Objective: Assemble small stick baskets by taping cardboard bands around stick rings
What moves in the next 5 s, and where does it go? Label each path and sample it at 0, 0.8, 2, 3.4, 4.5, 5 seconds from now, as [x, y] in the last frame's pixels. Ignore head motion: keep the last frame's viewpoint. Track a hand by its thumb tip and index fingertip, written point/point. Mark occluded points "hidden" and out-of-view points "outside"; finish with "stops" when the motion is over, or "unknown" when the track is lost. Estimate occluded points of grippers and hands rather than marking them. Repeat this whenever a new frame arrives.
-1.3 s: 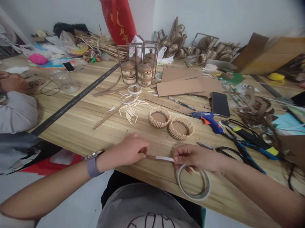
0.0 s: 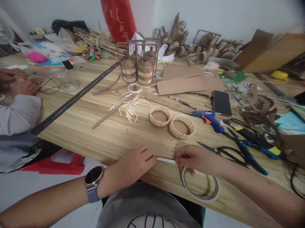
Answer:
narrow cardboard strip: [166, 159] [168, 159] [167, 159] [170, 160] [169, 158] [156, 156]
white tape roll: [201, 183] [200, 184] [199, 182] [200, 183] [198, 198] [188, 178]
left hand: [149, 163]/[155, 161] [160, 160]/[157, 161] [158, 160]/[158, 159] [165, 158]/[162, 164] [150, 156]/[150, 160] [146, 152]/[147, 158]
right hand: [176, 164]/[182, 167] [174, 163]/[180, 166] [174, 162]/[180, 166] [175, 162]/[182, 167] [183, 177]/[191, 192] [168, 158]/[171, 163]

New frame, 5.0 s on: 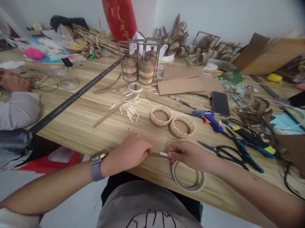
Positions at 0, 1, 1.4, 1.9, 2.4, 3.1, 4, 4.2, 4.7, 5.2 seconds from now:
narrow cardboard strip: [157, 155] [156, 156] [157, 156] [158, 156] [159, 156] [159, 157] [159, 156] [134, 149] [159, 156] [168, 160]
white tape roll: [189, 175] [187, 180] [187, 180] [190, 181] [190, 182] [194, 180] [195, 178] [194, 178] [195, 181] [195, 184]
left hand: [147, 150]/[148, 156] [150, 160]/[155, 160] [151, 165]/[155, 160] [154, 169]/[152, 166] [153, 168]/[152, 166] [154, 168]/[152, 166] [154, 166]/[154, 163] [156, 166]/[163, 159] [155, 156]/[155, 158] [164, 159]/[164, 163]
right hand: [168, 156]/[172, 161] [165, 157]/[168, 165] [164, 158]/[168, 165] [166, 154]/[172, 165] [169, 158]/[170, 169] [171, 161]/[174, 168] [171, 160]/[178, 165] [170, 159]/[178, 165] [173, 160]/[176, 167] [176, 161]/[175, 167]

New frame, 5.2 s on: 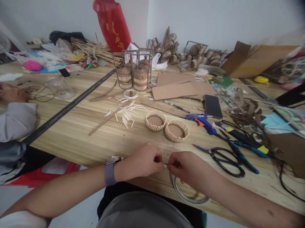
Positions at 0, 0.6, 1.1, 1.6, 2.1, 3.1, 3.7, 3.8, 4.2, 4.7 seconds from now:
narrow cardboard strip: [164, 165] [158, 158] [157, 162] [138, 156] [138, 156] [139, 156] stops
white tape roll: [191, 189] [189, 200] [189, 188] [192, 184] [191, 182] [192, 180] [201, 183] [202, 183] [206, 189] [207, 191]
left hand: [160, 164]/[159, 169] [152, 155]/[153, 159] [151, 157]/[151, 164] [156, 174]/[160, 169] [157, 174]/[162, 167] [159, 177]/[158, 173] stops
right hand: [172, 166]/[171, 173] [178, 184]/[179, 195] [168, 168]/[172, 172] [169, 165]/[173, 171] [168, 165]/[172, 172] [171, 163]/[177, 170] [179, 165]/[183, 173] [182, 166]/[184, 172] [184, 168]/[186, 175] [185, 169]/[188, 177]

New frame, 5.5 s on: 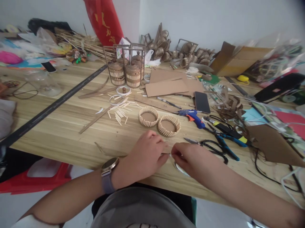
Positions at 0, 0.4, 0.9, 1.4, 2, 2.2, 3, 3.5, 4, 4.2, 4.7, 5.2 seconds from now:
narrow cardboard strip: [122, 156] [124, 148] [128, 141] [141, 129] [121, 128] [129, 127] [170, 110] [152, 95] [145, 94] [145, 93] [148, 99] [149, 100]
white tape roll: [184, 170] [186, 167] [190, 163] [226, 99] [189, 125] stops
black scissors: [205, 146] [205, 146] [205, 146] [205, 146] [205, 146] [205, 146] [205, 146] [212, 152] [170, 137] [165, 138] stops
left hand: [168, 154]/[166, 151] [168, 155]/[169, 159] [168, 143]/[168, 152] [155, 128]/[157, 133] [162, 140]/[171, 129] [170, 140]/[178, 131] [170, 130]/[177, 121] [155, 110]/[158, 90] [154, 113]/[148, 91] [155, 117]/[150, 93] [153, 121]/[154, 99] [154, 123]/[155, 100]
right hand: [176, 153]/[176, 161] [176, 153]/[175, 158] [185, 158]/[178, 159] [217, 122]/[224, 105] [181, 130]/[180, 126] [170, 142]/[169, 147] [183, 145]/[178, 138] [217, 155]/[206, 141] [155, 135]/[158, 122] [156, 138]/[152, 130] [161, 141]/[153, 135] [160, 143]/[152, 135]

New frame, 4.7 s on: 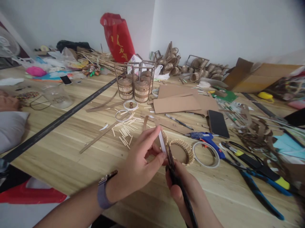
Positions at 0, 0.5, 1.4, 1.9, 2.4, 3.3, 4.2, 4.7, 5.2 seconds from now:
narrow cardboard strip: [157, 125] [158, 127] [160, 125] [154, 130] [156, 131] [160, 135] [157, 140] [159, 141] [161, 142]
left hand: [162, 153]/[163, 126] [162, 155]/[166, 129] [167, 154]/[158, 129] [163, 144]/[157, 154] [165, 148]/[157, 156] [169, 152]/[163, 162] [161, 144]/[154, 156] [163, 146]/[155, 157] [166, 150]/[160, 162]
right hand: [172, 189]/[160, 167] [170, 190]/[159, 166] [170, 187]/[160, 166] [168, 192]/[157, 169] [169, 192]/[157, 167] [171, 194]/[159, 175] [168, 197]/[156, 174] [169, 193]/[158, 173] [170, 192]/[159, 175]

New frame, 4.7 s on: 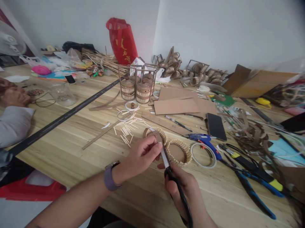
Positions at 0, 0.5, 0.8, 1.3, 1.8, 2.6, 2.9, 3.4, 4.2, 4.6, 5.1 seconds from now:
black scissors: [172, 175] [173, 174] [173, 173] [173, 173] [174, 175] [175, 179] [175, 182] [173, 180] stops
left hand: [162, 144]/[155, 155] [166, 147]/[159, 158] [167, 146]/[162, 158] [170, 152]/[164, 166] [164, 147]/[158, 155] [166, 154]/[161, 161] [158, 141]/[155, 152] [156, 140]/[151, 154] [158, 144]/[153, 158] [159, 146]/[153, 159] [161, 149]/[155, 162]
right hand: [167, 186]/[157, 171] [168, 186]/[158, 172] [168, 182]/[159, 170] [166, 182]/[160, 170] [168, 186]/[158, 172] [170, 193]/[158, 172] [168, 191]/[157, 175] [166, 190]/[156, 175] [169, 190]/[157, 176] [171, 192]/[156, 176] [174, 192]/[156, 174]

